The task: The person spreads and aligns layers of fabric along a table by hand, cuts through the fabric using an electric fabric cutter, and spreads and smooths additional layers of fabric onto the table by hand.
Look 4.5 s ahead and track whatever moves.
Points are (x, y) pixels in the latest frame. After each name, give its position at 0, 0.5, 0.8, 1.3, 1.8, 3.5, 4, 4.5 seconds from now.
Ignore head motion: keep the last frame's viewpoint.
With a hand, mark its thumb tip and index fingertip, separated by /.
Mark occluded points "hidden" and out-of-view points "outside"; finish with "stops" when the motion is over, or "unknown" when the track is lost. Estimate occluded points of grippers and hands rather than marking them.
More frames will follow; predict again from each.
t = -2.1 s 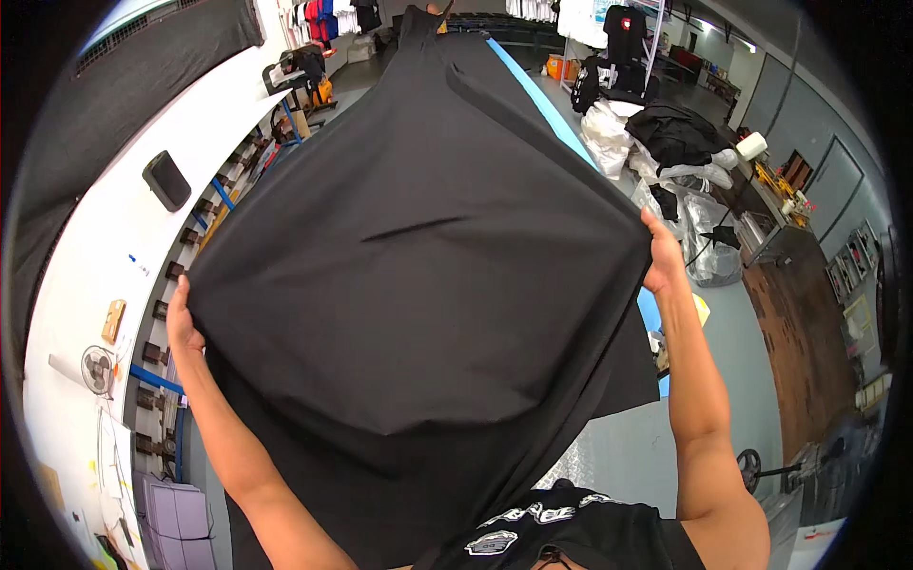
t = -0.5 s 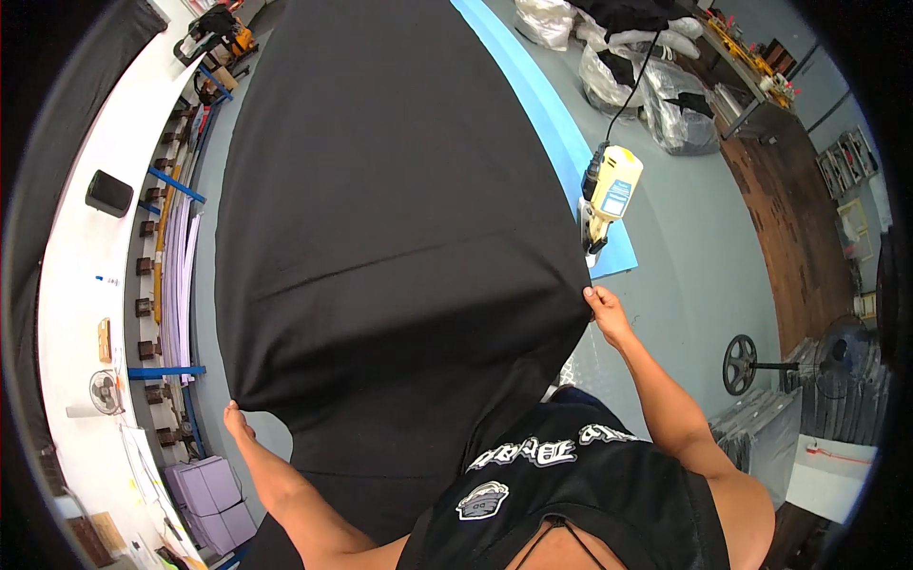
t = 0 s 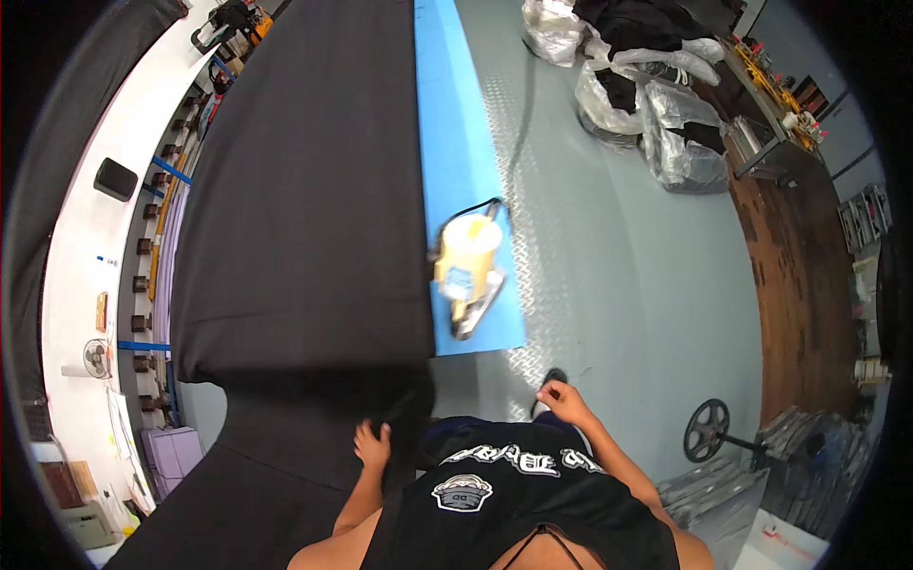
long black fabric sheet: (314, 214) (314, 214) (314, 214) (314, 214) (314, 214) (314, 214) (314, 214) outside
left hand: (388, 426)/(367, 420) (500, 460)/(499, 449) (541, 354)/(534, 354) (531, 177)/(524, 187) (488, 61)/(479, 67) outside outside outside
right hand: (539, 393)/(543, 395) (631, 217)/(635, 221) (702, 261)/(706, 269) (660, 177)/(663, 182) (584, 48)/(588, 54) outside outside outside

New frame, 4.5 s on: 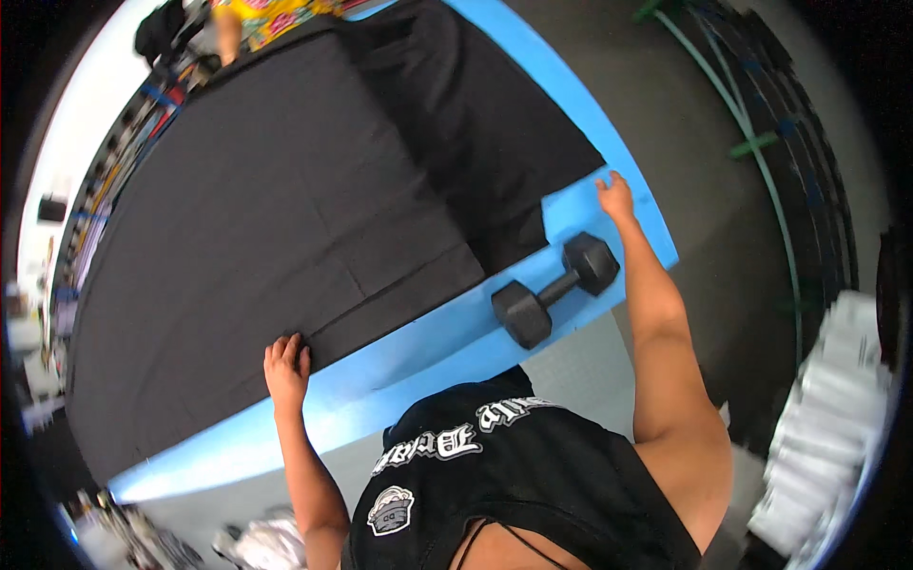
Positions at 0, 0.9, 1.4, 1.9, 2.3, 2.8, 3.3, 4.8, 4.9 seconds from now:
long black fabric sheet: (271, 214) (219, 251) (235, 321) (271, 301) (274, 294) (285, 283) (242, 352) (242, 321) (245, 319)
left hand: (303, 348)/(297, 334) (137, 357)/(147, 370) (185, 412)/(185, 421) (208, 410)/(215, 417) (201, 414)/(208, 425) (208, 409)/(215, 421) (214, 409)/(223, 422) (262, 367)/(239, 348) (267, 368)/(243, 349)
right hand: (599, 180)/(614, 171) (670, 15)/(674, 12) (515, 185)/(525, 183) (515, 240)/(520, 246) (518, 244)/(520, 246) (512, 257)/(515, 258) (456, 250)/(459, 214) (374, 309)/(375, 269) (374, 309)/(375, 269)

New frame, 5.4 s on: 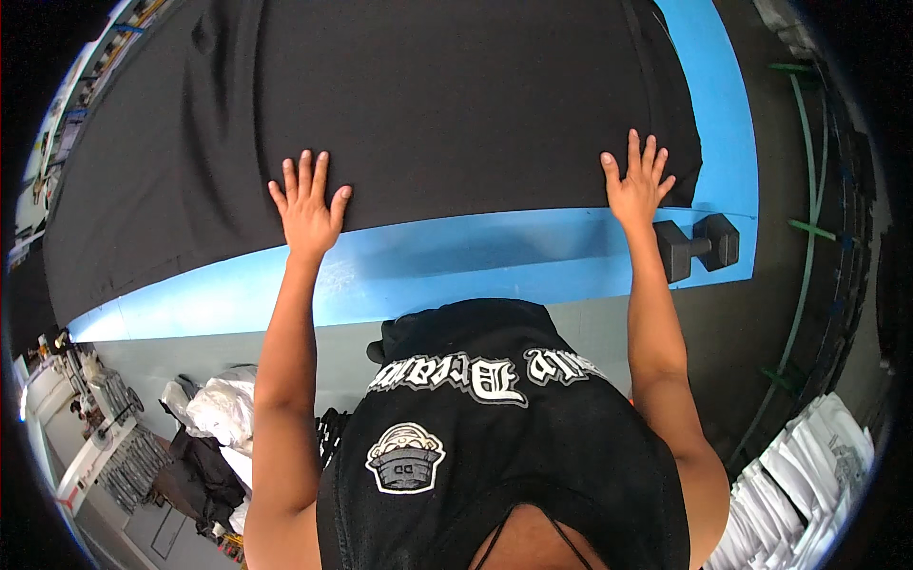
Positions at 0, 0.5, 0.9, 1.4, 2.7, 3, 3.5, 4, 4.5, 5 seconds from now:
long black fabric sheet: (371, 107) (285, 110) (221, 167) (175, 202) (189, 221) (193, 221) (194, 225) (201, 220) (200, 199) (201, 209)
left hand: (348, 186)/(324, 154) (324, 195)/(306, 175) (194, 245)/(192, 234) (152, 235)/(151, 235) (143, 277)/(149, 286) (152, 274)/(159, 287) (157, 271)/(164, 282) (153, 272)/(159, 286) (158, 261)/(166, 270) (197, 234)/(181, 213)
right hand: (605, 157)/(636, 132) (474, 166)/(486, 124) (383, 165)/(408, 127) unknown

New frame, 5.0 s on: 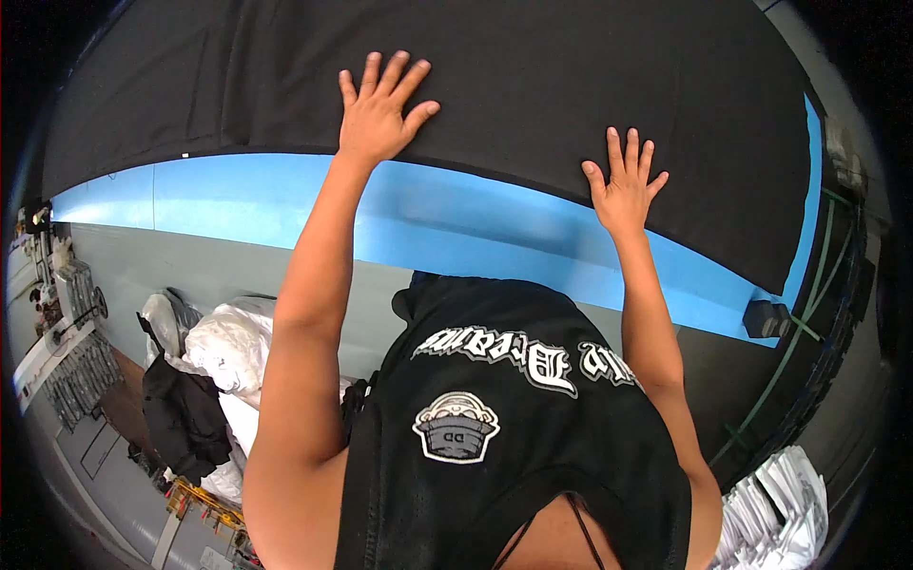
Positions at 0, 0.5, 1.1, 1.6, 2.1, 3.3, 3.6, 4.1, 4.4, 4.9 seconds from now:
long black fabric sheet: (456, 78) (512, 76) (344, 31) (250, 56) (210, 78) (218, 86) (221, 91) (221, 92) (215, 94) (234, 86)
left hand: (437, 104)/(424, 63) (492, 134)/(488, 88) (473, 182)/(494, 116) (204, 127)/(204, 118) (157, 109)/(156, 112) (145, 144)/(148, 139) (145, 143)/(142, 147) (158, 144)/(155, 148) (159, 145)/(156, 149) (212, 119)/(208, 92)
right hand: (587, 164)/(613, 133) (605, 170)/(639, 146) (552, 113)/(592, 81) (432, 101)/(468, 69) unknown

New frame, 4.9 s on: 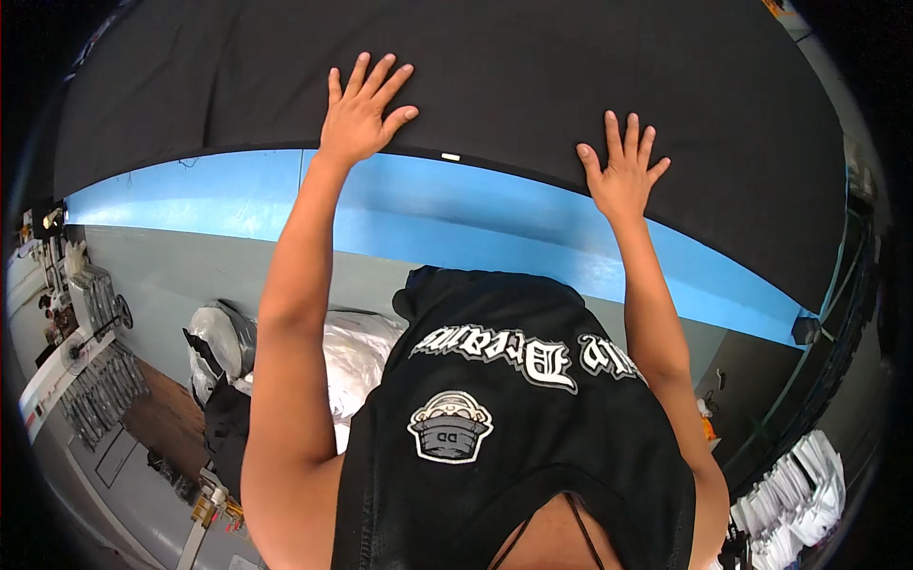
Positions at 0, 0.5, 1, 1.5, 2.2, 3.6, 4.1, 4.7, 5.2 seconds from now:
long black fabric sheet: (456, 74) (513, 78) (355, 48) (274, 55) (235, 72) (259, 88) (271, 85) (242, 87) (237, 65)
left hand: (416, 107)/(409, 68) (435, 163)/(455, 99) (395, 156)/(402, 92) (214, 130)/(216, 120) (124, 124)/(121, 124) (180, 136)/(182, 159) (178, 141)/(179, 165) (219, 103)/(210, 81) (244, 111)/(237, 83)
right hand: (582, 147)/(611, 115) (629, 164)/(664, 142) (559, 107)/(597, 69) (449, 99)/(485, 67) (468, 97)/(506, 69) (475, 103)/(511, 73) (368, 114)/(396, 74) unknown

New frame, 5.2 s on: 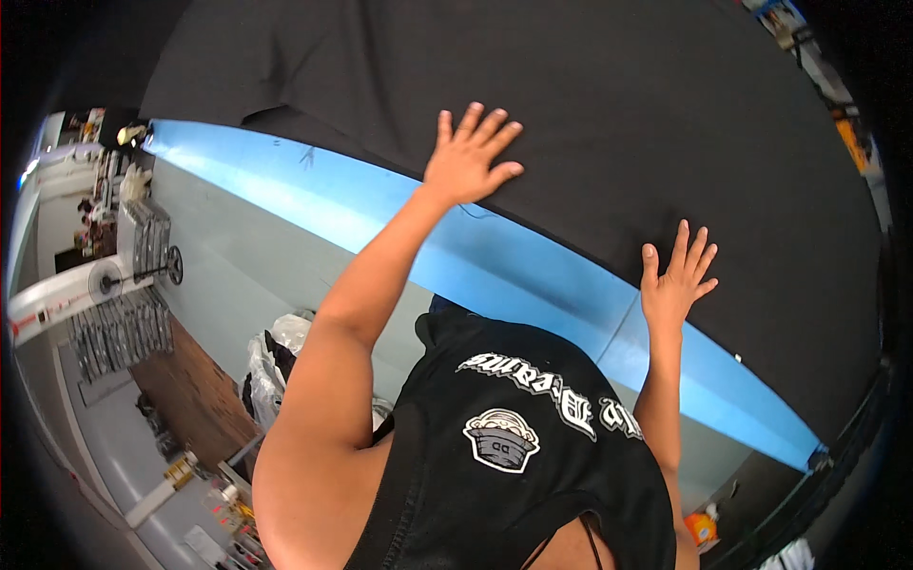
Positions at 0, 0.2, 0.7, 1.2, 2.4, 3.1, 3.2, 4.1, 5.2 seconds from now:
long black fabric sheet: (535, 107) (512, 79) (395, 65) (379, 75) (333, 91) (342, 81) (343, 82) (393, 93) (289, 60)
left hand: (519, 167)/(518, 125) (495, 143)/(487, 114) (295, 78)/(301, 91) (254, 102)/(265, 106) (260, 111)/(256, 135) (271, 107)/(266, 131) (271, 107)/(267, 130) (362, 150)/(381, 102) (233, 87)/(233, 82)
right hand: (649, 245)/(685, 222) (606, 220)/(636, 191) (560, 165)/(595, 146) (575, 181)/(607, 160) (446, 118)/(473, 81) (364, 152)/(383, 104) (364, 152)/(382, 105) (445, 175)/(464, 116) (338, 109)/(363, 83)

